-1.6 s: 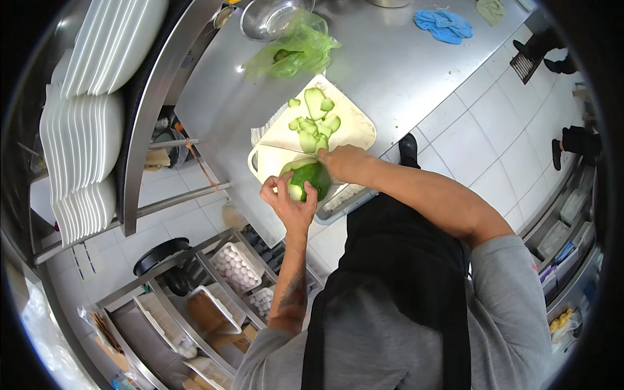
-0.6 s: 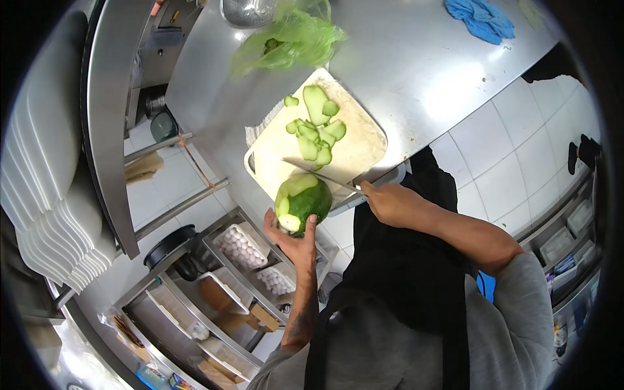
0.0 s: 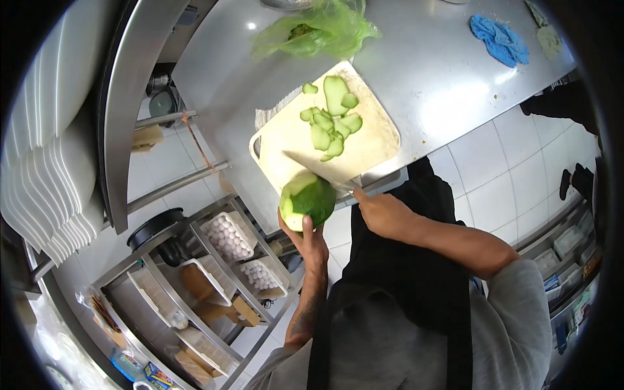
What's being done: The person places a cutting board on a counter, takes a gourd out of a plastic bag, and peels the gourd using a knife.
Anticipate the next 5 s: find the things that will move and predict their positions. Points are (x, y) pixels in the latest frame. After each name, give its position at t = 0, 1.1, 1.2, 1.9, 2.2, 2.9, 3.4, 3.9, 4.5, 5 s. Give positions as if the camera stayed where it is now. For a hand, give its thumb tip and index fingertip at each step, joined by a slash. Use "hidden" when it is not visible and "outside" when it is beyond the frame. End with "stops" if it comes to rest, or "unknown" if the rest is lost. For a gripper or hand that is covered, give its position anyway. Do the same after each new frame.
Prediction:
green gourd: (307, 201) (294, 194) (295, 192) (296, 192) stops
knife with an orange handle: (333, 180) (332, 205) (330, 204) (291, 198) (298, 165) (408, 188) (456, 179) (459, 180) (416, 184) (381, 188)
blue cloth: (499, 41) (499, 41) (499, 41) (499, 41) (499, 41) (499, 41) (502, 29) (459, 27) (447, 34) (447, 34)
pale green cloth: hidden hidden hidden hidden hidden hidden hidden hidden (546, 54) (220, 208)
left hand: (304, 217)/(283, 205) (299, 214)/(269, 208) (299, 213)/(271, 206) (299, 213)/(272, 205) (299, 213)/(272, 206) (541, 123)/(552, 80) (502, 30)/(493, 15) (515, 40)/(509, 18) (545, 47)/(537, 35) (188, 224)/(185, 211)
right hand: (364, 209)/(360, 195) (381, 233)/(374, 222) (378, 230)/(371, 219) (336, 212)/(326, 204) (337, 172)/(328, 162) (423, 205)/(417, 183) (481, 194)/(471, 177) (483, 190)/(467, 177) (485, 208)/(472, 183) (424, 219)/(426, 199)

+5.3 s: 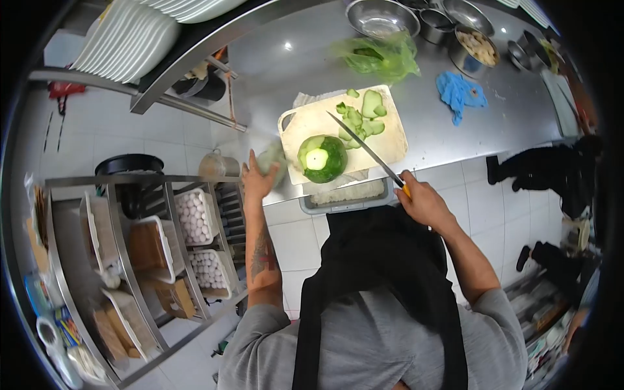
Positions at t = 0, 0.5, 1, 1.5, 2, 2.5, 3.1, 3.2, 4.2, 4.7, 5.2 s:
knife with an orange handle: (376, 159) (350, 155) (363, 182) (362, 172) (356, 161) (365, 159) (345, 133) (351, 136) (356, 135) (382, 142) (379, 132)
left hand: (265, 164)/(252, 152) (317, 166)/(306, 150) (323, 162)/(312, 147) (321, 161)/(310, 147) (324, 161)/(311, 147) (326, 159)/(318, 143) (328, 159)/(319, 143) (327, 160)/(319, 144) (336, 153)/(316, 141) stops
right hand: (399, 192)/(404, 181) (378, 187)/(375, 175) (401, 219)/(397, 199) (395, 201)/(389, 182) (383, 184)/(378, 167) (399, 192)/(394, 177) (370, 162)/(364, 147) (381, 167)/(375, 153) (377, 157)/(369, 145) (410, 164)/(402, 157) (399, 161)/(396, 150)

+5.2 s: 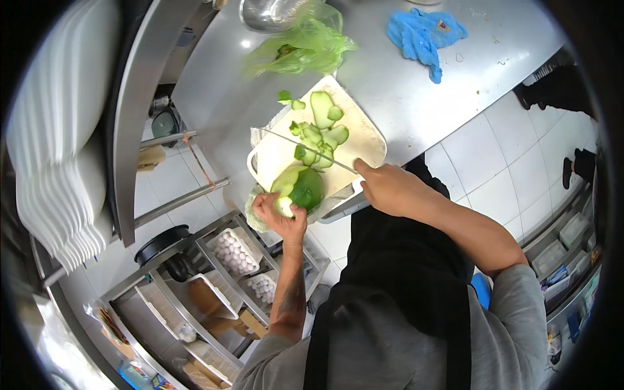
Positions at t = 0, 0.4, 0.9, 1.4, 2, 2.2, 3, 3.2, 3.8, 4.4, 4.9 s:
green gourd: (297, 190) (290, 207) (287, 211) (287, 210) (289, 208) (289, 208) (290, 193) (292, 192) (292, 190) (294, 189) (291, 198)
knife with an orange handle: (331, 160) (303, 178) (331, 230) (320, 201) (311, 193) (306, 215) (298, 160) (323, 172) (313, 164) (304, 169) (339, 181)
left hand: (297, 201)/(275, 193) (286, 213)/(270, 208) (287, 213)/(271, 206) (287, 214)/(272, 207) (289, 213)/(274, 205) (287, 211)/(272, 203) (283, 206)/(272, 198) (281, 206)/(270, 198) (281, 208)/(272, 200) (281, 207)/(271, 200) (309, 222)/(269, 204)
right hand: (367, 186)/(361, 169) (339, 194)/(330, 183) (379, 256)/(368, 240) (359, 220)/(349, 206) (355, 214)/(346, 201) (354, 235)/(339, 217) (334, 171)/(322, 161) (371, 188)/(357, 174) (350, 179)/(336, 165) (335, 180)/(330, 173) (378, 200)/(367, 185)

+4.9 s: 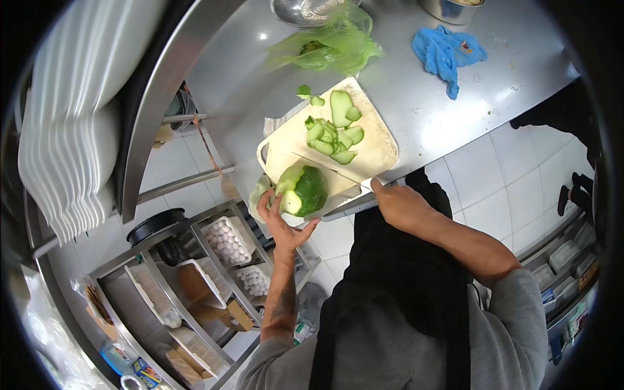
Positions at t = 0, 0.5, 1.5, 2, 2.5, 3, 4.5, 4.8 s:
knife with an orange handle: (351, 179) (301, 158) (337, 211) (337, 186) (335, 208) (332, 171) (326, 175) (343, 173)
left hand: (316, 216)/(280, 194) (317, 194)/(273, 195) (294, 198)/(277, 189) (295, 197)/(278, 189) (294, 196)/(278, 187) (293, 197)/(278, 188) (289, 195)/(277, 185) (290, 193)/(276, 184)
right hand: (386, 201)/(377, 186) (331, 176)/(323, 164) (370, 248)/(359, 225) (362, 221)/(355, 199) (372, 247)/(362, 223) (364, 208)/(353, 183) (356, 211)/(356, 195) (379, 212)/(365, 183)

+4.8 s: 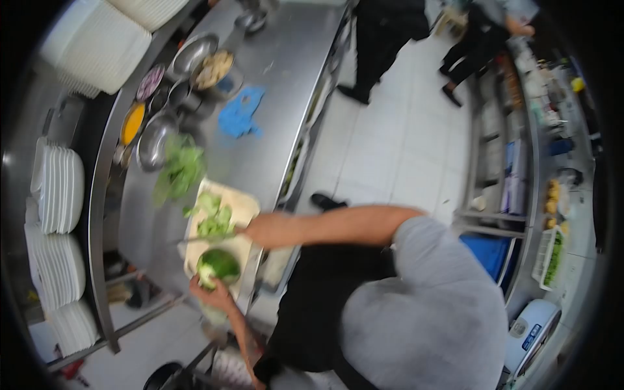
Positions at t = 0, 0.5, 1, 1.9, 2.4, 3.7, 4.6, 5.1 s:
knife with an orange handle: (222, 235) (257, 195) (266, 197) (304, 185) (223, 196) stops
right hand: (259, 238)/(235, 228) (296, 198)/(287, 190) (301, 202)/(292, 194) (339, 194)/(329, 186) (242, 203)/(233, 193) (385, 241)/(372, 245) unknown

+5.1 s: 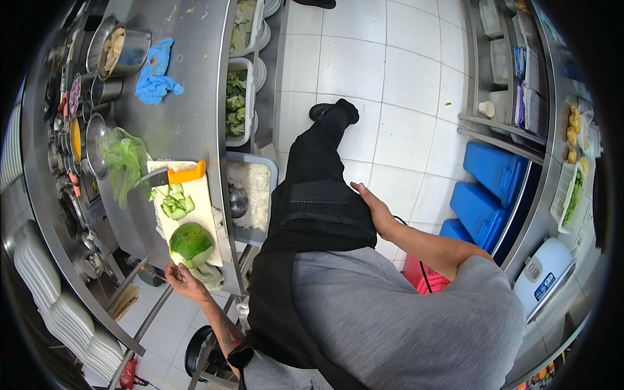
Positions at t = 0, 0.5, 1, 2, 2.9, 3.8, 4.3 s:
green gourd: (191, 245) (190, 245) (189, 245) (188, 254) (186, 263) (175, 256) (181, 256)
left hand: (179, 265)/(174, 261) (179, 265)/(174, 262) (177, 266)/(172, 263) (180, 273)/(172, 270) (175, 277)/(172, 274) (184, 262)/(170, 266) (182, 264)/(173, 266)
right hand: (362, 183)/(351, 184) (359, 182)/(348, 185) (360, 180)/(348, 180) (370, 196)/(352, 200) (324, 158)/(337, 145) (175, 185)/(168, 173) (176, 199)/(163, 190)

